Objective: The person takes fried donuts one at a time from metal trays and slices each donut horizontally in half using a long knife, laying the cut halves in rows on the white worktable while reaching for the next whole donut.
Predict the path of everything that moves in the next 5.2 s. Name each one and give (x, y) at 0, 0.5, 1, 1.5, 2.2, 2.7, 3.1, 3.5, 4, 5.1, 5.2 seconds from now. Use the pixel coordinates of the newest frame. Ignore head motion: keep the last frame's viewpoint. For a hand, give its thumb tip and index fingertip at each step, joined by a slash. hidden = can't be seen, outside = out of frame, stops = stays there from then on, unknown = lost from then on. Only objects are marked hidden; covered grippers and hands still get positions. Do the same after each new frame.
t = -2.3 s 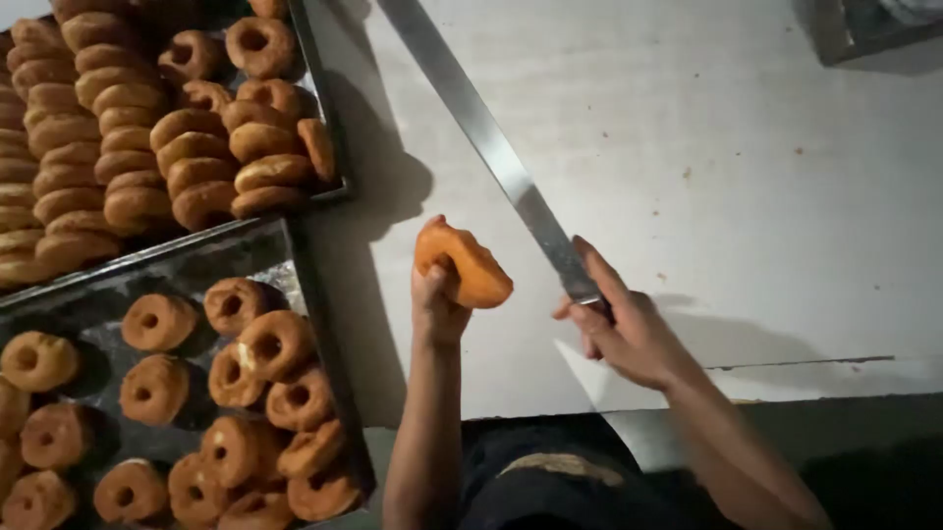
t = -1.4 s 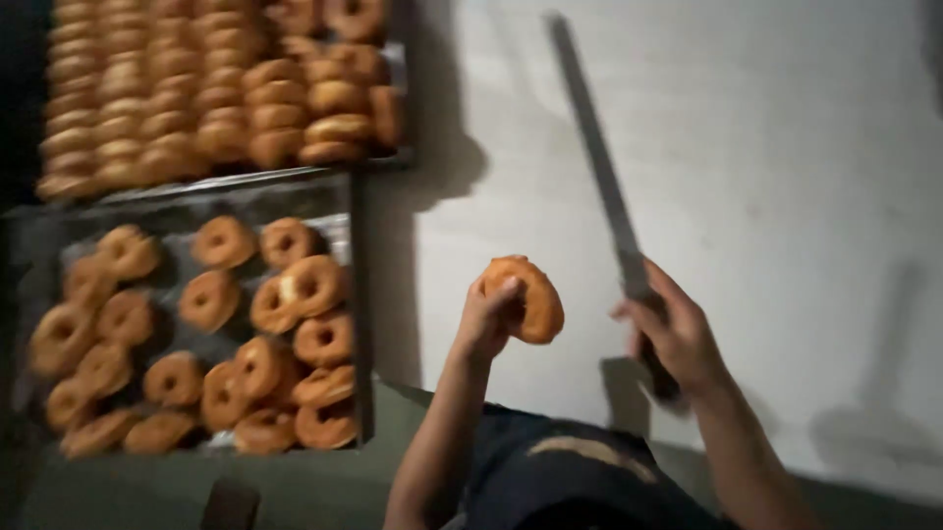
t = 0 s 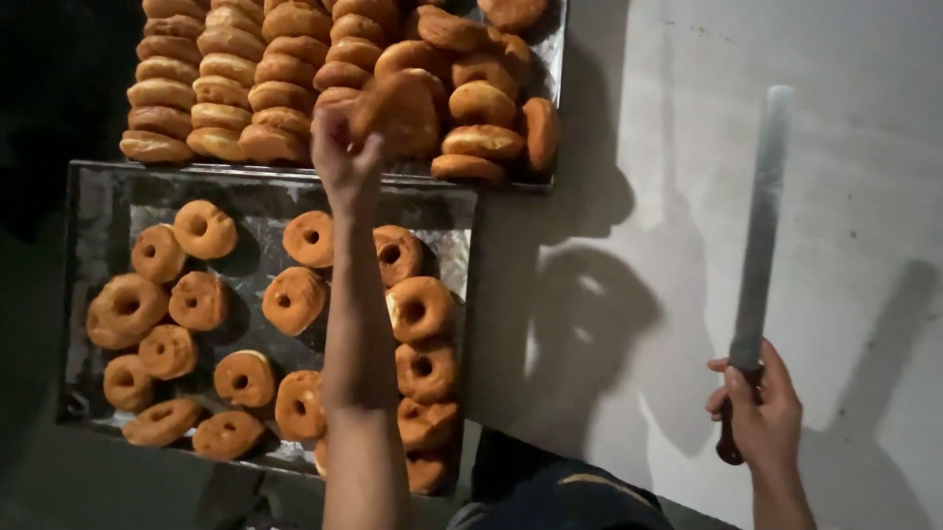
long knife: (756, 272) (713, 241) (729, 264) (674, 380) (659, 367) (664, 383) (654, 380) (669, 379) (750, 501) (701, 426) (725, 404)
golden fried donut: (386, 112) (691, 334) (713, 379) (639, 321) (652, 319) (643, 313) (644, 311) (681, 324) (696, 346) (615, 327) (604, 323)
left hand: (393, 138)/(370, 118) (654, 332)/(660, 289) (671, 370)/(683, 329) (610, 297)/(599, 264) (626, 302)/(625, 274) (625, 293)/(618, 275) (625, 290)/(624, 278) (679, 305)/(661, 289) (706, 379)/(700, 322) (568, 352)/(518, 326) (618, 377)/(635, 352)
right hand: (732, 370)/(751, 339) (720, 408)/(742, 350) (756, 435)/(777, 370) (715, 514)/(725, 455) (687, 498)/(707, 436) (692, 517)/(711, 458) (681, 496)/(697, 434) (687, 473)/(694, 419) outside outside/(727, 494) (711, 523)/(727, 481)

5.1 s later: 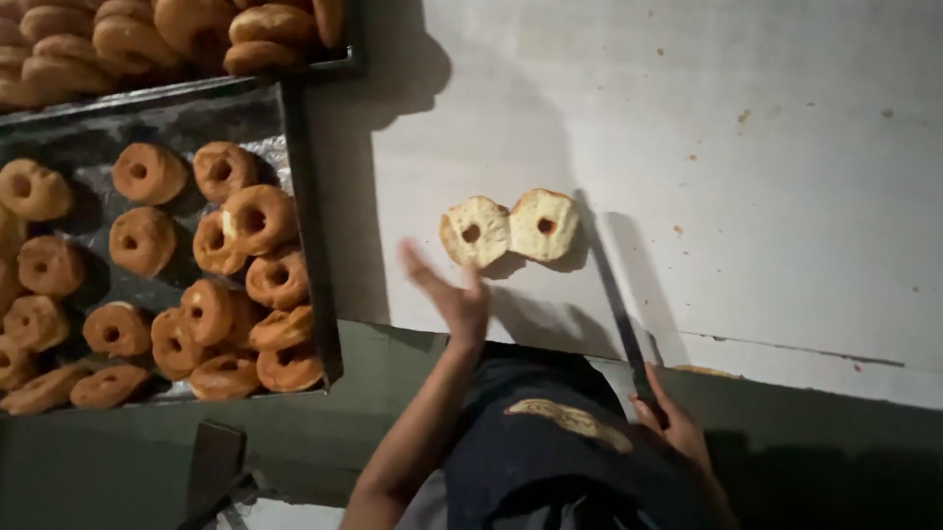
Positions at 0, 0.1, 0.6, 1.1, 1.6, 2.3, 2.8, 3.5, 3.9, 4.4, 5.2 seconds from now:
long knife: (619, 312) (639, 287) (704, 260) (513, 182) (490, 185) (483, 186) (436, 258) (473, 303) (492, 329) (574, 319) (572, 273)
golden fried donut: (508, 228) (504, 228) (499, 123) stops
small brown fried donut: (217, 312) (217, 312) (217, 312) (203, 327) (203, 316) (428, 299) (403, 262) (436, 266) (443, 240) (434, 210) (479, 195)
round fried donut: (66, 75) (66, 75) (66, 75) (66, 75) (66, 75) (66, 75) (66, 75) (66, 75) (66, 75) (66, 75) (5, 59)
left hand: (467, 263)/(408, 245) (530, 280)/(541, 252) (358, 185)/(344, 153) (249, 317)/(187, 306) (189, 330)/(170, 312) (410, 300)/(425, 263) (387, 254)/(393, 229) (427, 251)/(438, 239) (434, 217)/(439, 214) (462, 228)/(435, 199) (481, 251)/(463, 196)
right hand: (636, 410)/(647, 369) (633, 398)/(647, 359) (670, 367)/(708, 335) (523, 297)/(534, 247) (515, 307)/(523, 258) (505, 302)/(514, 244) (514, 365)/(508, 313) (521, 384)/(518, 333) (542, 403)/(538, 355) (616, 407)/(618, 361) (599, 358)/(607, 318)

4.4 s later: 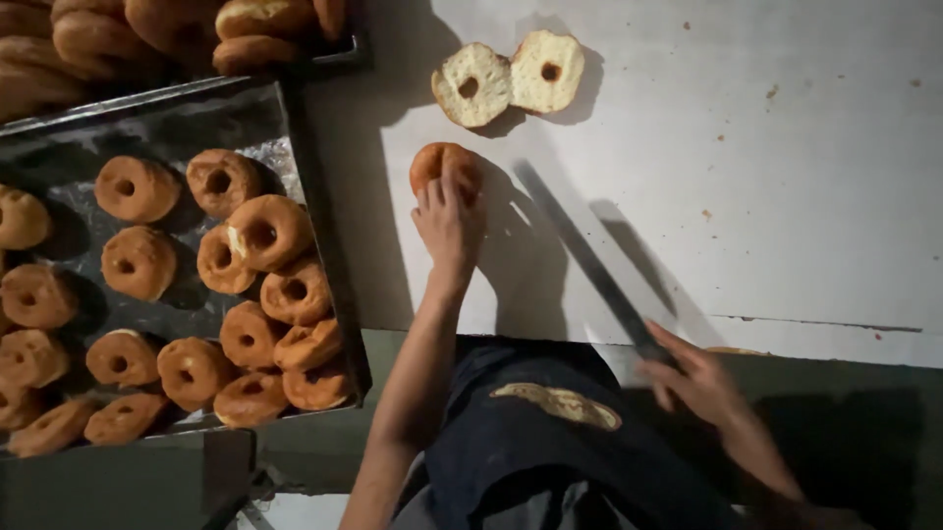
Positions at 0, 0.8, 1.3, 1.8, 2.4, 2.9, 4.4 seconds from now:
long knife: (601, 280) (596, 231) (662, 167) (539, 170) (502, 154) (507, 151) (422, 218)
small brown fried donut: (446, 174) (485, 156) (467, 175) stops
round fried donut: (32, 93) (21, 42) (15, 19) (120, 60) (491, 269) (464, 271) (424, 252)
left hand: (479, 192)/(449, 162) (502, 217)/(479, 157) (83, 32)/outside (193, 84)/(155, 60) (471, 256)/(495, 225) (474, 252)/(474, 215) (436, 230)/(440, 219)
right hand: (650, 368)/(649, 320) (629, 318)/(635, 276) (642, 296)/(670, 255) (550, 283)/(570, 234) (567, 302)/(570, 246) (558, 284)/(564, 221) (500, 344)/(493, 294)

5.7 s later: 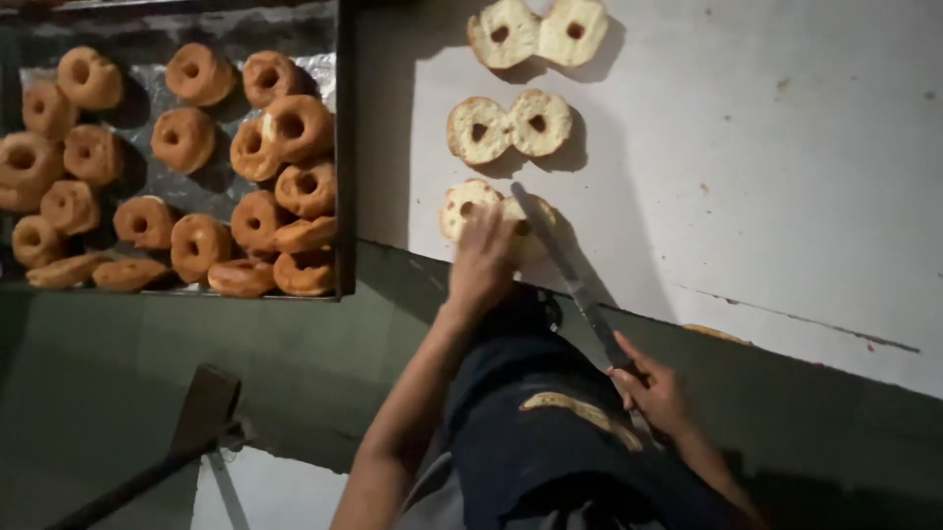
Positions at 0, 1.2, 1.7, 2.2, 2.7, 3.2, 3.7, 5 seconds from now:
long knife: (581, 291) (649, 166) (542, 122) (685, 157) (648, 143) (534, 165) (520, 182) (746, 341)
round fried donut: (497, 221) (504, 199) stops
large fried donut: hidden outside (493, 224) (565, 260) (577, 326) (540, 266) (532, 240) (685, 176)
left hand: (502, 251)/(501, 212) (128, 6)/outside (471, 241)/(500, 189) (527, 256)/(563, 231) (565, 335)/(584, 287) (532, 259)/(533, 229) (528, 236)/(528, 206) (676, 213)/(689, 156)
right hand: (618, 373)/(621, 333) (608, 281)/(639, 236) (573, 306)/(591, 249) (587, 326)/(656, 268) (627, 295)/(661, 225) (604, 359)/(614, 299) (587, 362)/(596, 300) (722, 435)/(754, 398)

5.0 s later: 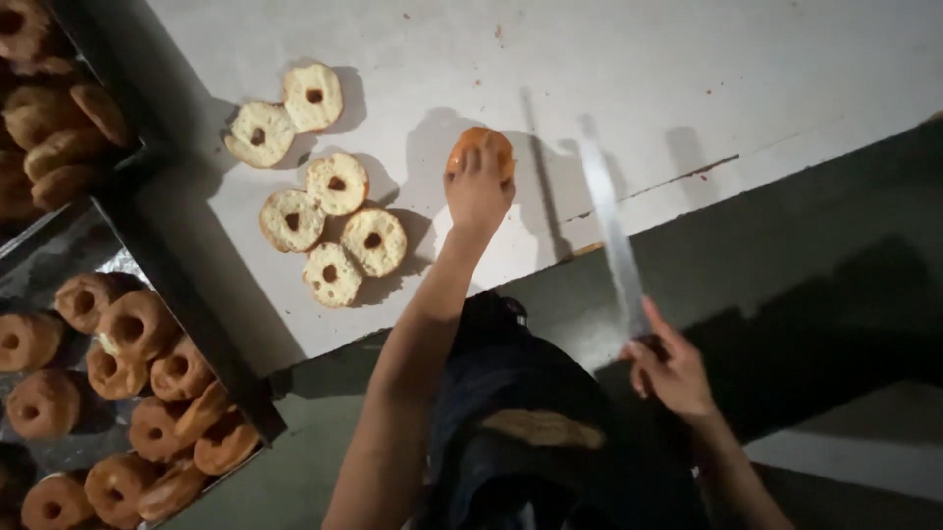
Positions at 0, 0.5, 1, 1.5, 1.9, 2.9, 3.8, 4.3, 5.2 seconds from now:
long knife: (619, 258) (554, 243) (609, 225) (607, 223) (569, 166) (588, 174) (594, 151) (517, 101) (499, 141)
small brown fried donut: (314, 203) (314, 203) (314, 203) (314, 203) (314, 203) (285, 170) (269, 170) stops
large fried donut: (482, 158) (453, 148) (440, 115) outside (251, 27) (195, 4) stops
orange-brown fried donut: (66, 185) (66, 185) (66, 185) (66, 185) (66, 185) (66, 185) (66, 185) (80, 69) (461, 259)
left hand: (510, 184)/(488, 135) (449, 170)/(420, 141) (489, 135)/(485, 110) (367, 1)/outside (352, 63)/(327, 22) (354, 178)/(329, 131) (239, 85)/(181, 30) (126, 96)/(73, 62) (412, 282)/(426, 222)
right hand: (639, 348)/(651, 301) (584, 319)/(588, 278) (597, 307)/(616, 274) (579, 300)/(591, 273) (559, 268)/(584, 221) (576, 274)/(602, 228) (575, 267)/(603, 222) (510, 200)/(540, 154) (486, 279)/(525, 211)

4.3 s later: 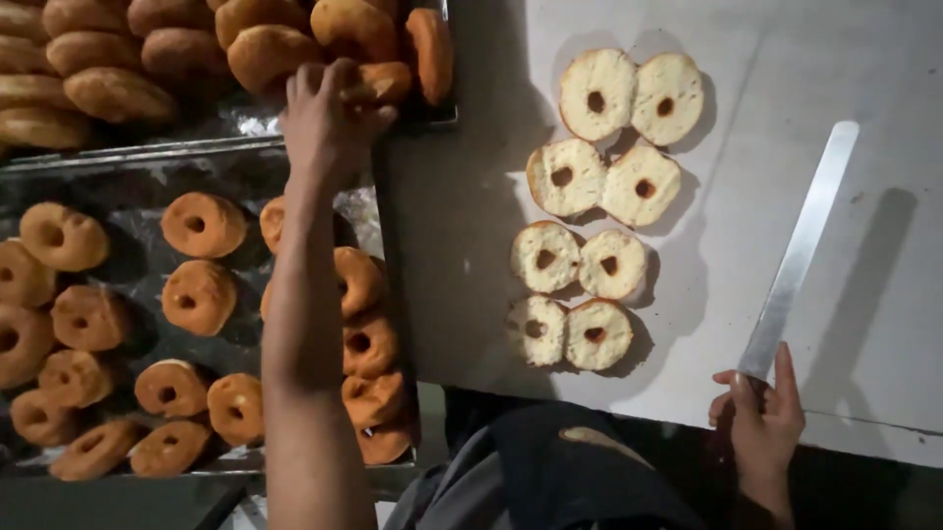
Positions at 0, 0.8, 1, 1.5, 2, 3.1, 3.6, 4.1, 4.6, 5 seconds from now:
long knife: (785, 287) (789, 346) (728, 327) (595, 356) (546, 354) (533, 337) (611, 424) (564, 395) (635, 362) (680, 332)
orange-brown fried donut: (368, 84) (723, 464) (678, 499) (583, 468) (549, 454) (588, 425) (624, 397) (562, 360) (441, 187) (427, 193)
left hand: (388, 117)/(354, 67) (680, 478)/(690, 402) (647, 519)/(671, 455) (565, 475)/(575, 422) (539, 451)/(536, 404) (558, 391)/(547, 357) (592, 363)/(582, 333) (539, 326)/(534, 303) (453, 162)/(417, 143) (442, 203)/(386, 167)
right hand: (739, 380)/(785, 346) (726, 480)/(772, 415) (701, 492)/(748, 415) (659, 503)/(663, 438) (610, 500)/(609, 438) (626, 519)/(629, 462) (662, 525)/(662, 467) (622, 482)/(612, 423) (697, 477)/(695, 416) (705, 453)/(720, 393)

